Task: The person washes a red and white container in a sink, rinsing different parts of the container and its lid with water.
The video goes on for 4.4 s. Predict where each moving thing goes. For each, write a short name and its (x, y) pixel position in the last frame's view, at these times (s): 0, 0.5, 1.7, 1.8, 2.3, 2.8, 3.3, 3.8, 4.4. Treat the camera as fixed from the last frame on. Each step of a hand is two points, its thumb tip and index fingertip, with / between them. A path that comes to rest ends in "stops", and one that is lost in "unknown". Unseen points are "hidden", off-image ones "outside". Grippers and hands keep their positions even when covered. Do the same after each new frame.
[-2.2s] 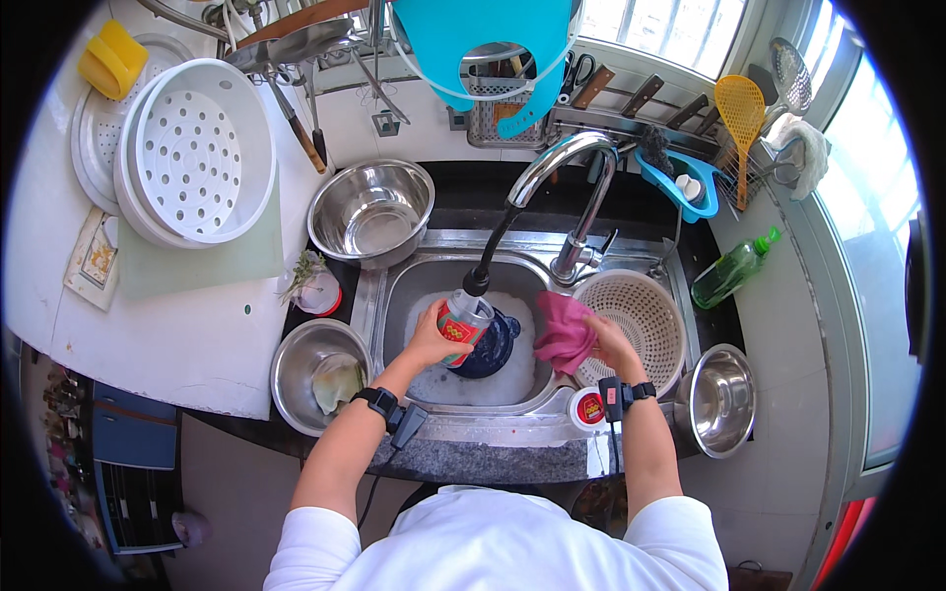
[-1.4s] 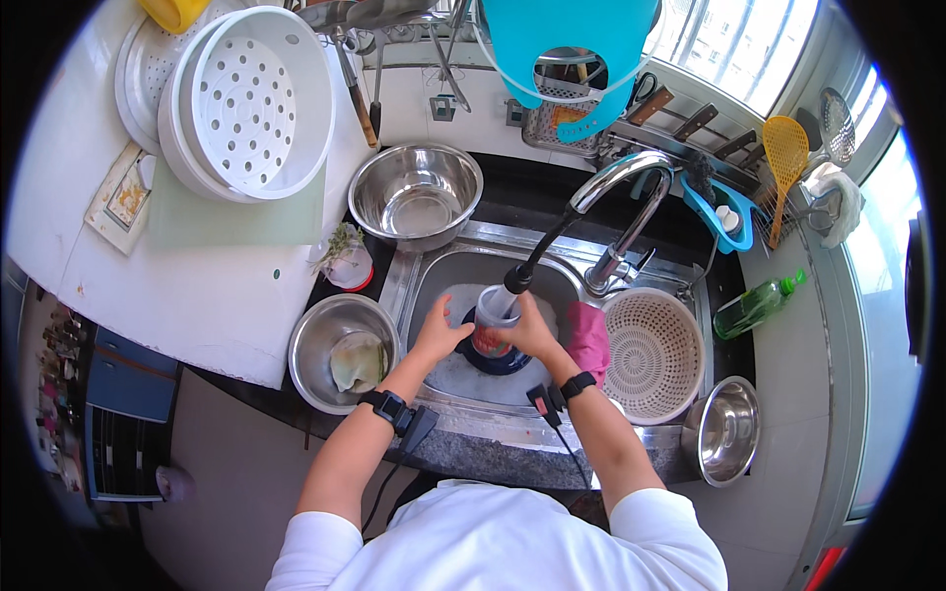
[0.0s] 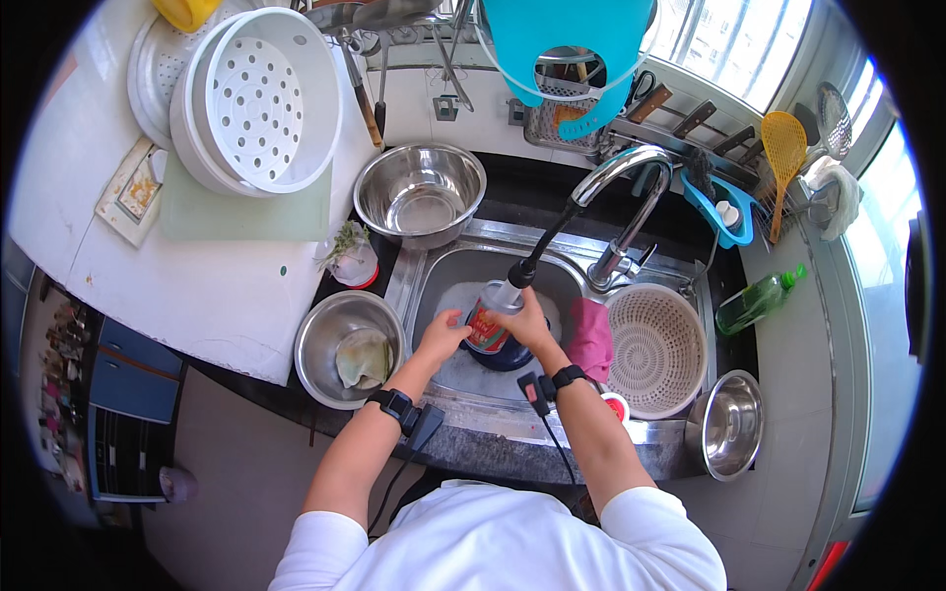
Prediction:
clear container with red label: (492, 316) (521, 313) (491, 323) (494, 311) (496, 315) (469, 312) (453, 323) (473, 349) (496, 385)
white lid with ring and red label: (612, 408) (612, 408) (612, 408) (612, 408) (608, 415) (525, 306) (501, 304) (504, 331) (523, 330)
left hand: (471, 328)/(459, 311) (524, 305)/(496, 275) (487, 349)/(470, 305) (497, 343)/(477, 292) (513, 329)/(491, 291) (481, 339)/(448, 299) (470, 347)/(433, 309) (484, 374)/(473, 326) (483, 415)/(507, 358)
right hand: (493, 315)/(513, 287) (544, 310)/(516, 326) (495, 313)/(517, 293) (488, 312)/(519, 282) (589, 418)/(606, 383) (539, 290)/(517, 288) (518, 288)/(494, 289) (509, 308)/(497, 311) (504, 338)/(520, 308)

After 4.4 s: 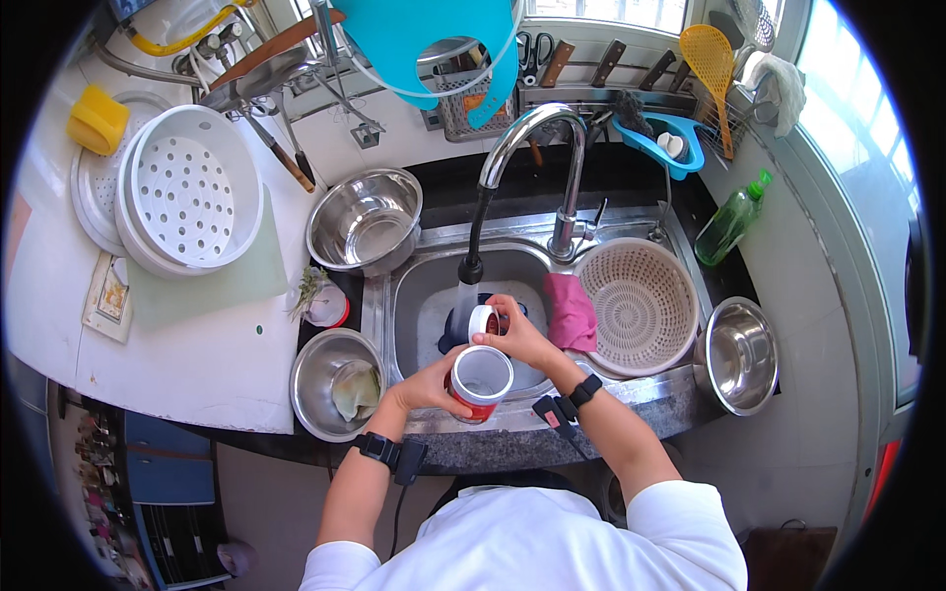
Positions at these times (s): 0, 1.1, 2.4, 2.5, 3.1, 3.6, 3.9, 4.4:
clear container with red label: (477, 383) (443, 355) (432, 342) (433, 342) (459, 302) (468, 309) (464, 311) (424, 304)
white lid with ring and red label: (483, 324) (477, 350) (482, 289) (480, 281) (550, 281) (592, 206) (595, 196) (595, 243)
left hand: (472, 415)/(484, 354) (421, 351)/(447, 336) (448, 357)/(427, 325) (451, 353)/(425, 325) (484, 325)/(455, 288) (475, 324)/(448, 286) (463, 332)/(448, 286) (444, 314)/(457, 295)
right hand: (474, 336)/(486, 302) (478, 365)/(465, 331) (480, 296)/(486, 286) (478, 290)/(477, 281) (556, 283)/(552, 276) (594, 208)/(591, 208) (594, 201)/(594, 198) (602, 247)/(603, 236)

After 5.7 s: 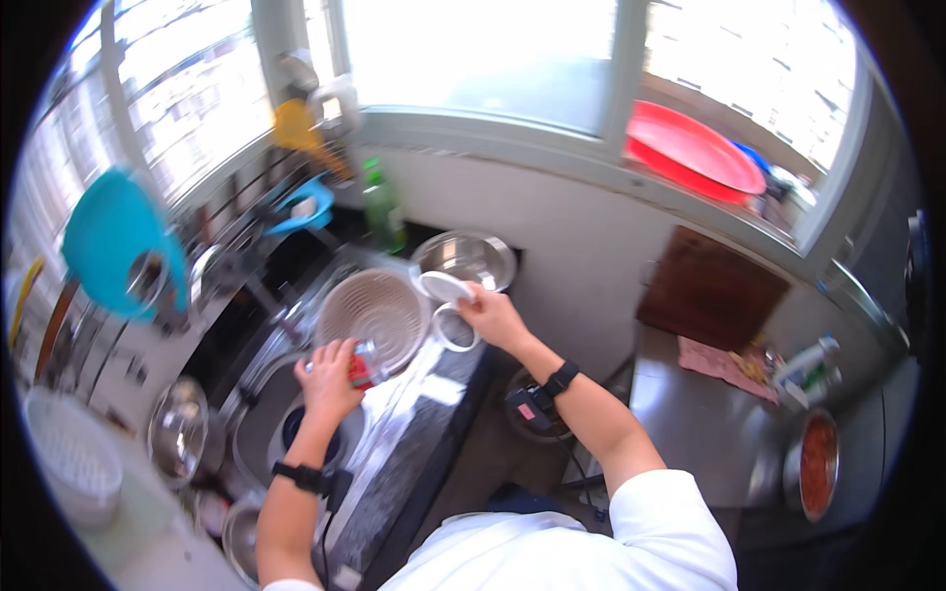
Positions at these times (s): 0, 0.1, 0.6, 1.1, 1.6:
clear container with red label: (347, 368) (389, 337) (740, 192) (788, 200) (788, 201)
white lid with ring and red label: (448, 298) (506, 272) (798, 271) (806, 325) (809, 308)
left hand: (365, 390)/(356, 340) (395, 363)/(397, 309) (724, 198)/(757, 181) (782, 223)/(796, 228) (784, 226)/(801, 225)
right hand: (465, 298)/(462, 285) (521, 274)/(517, 259) (800, 277)/(804, 265) (810, 337)/(815, 320) (815, 320)/(818, 305)

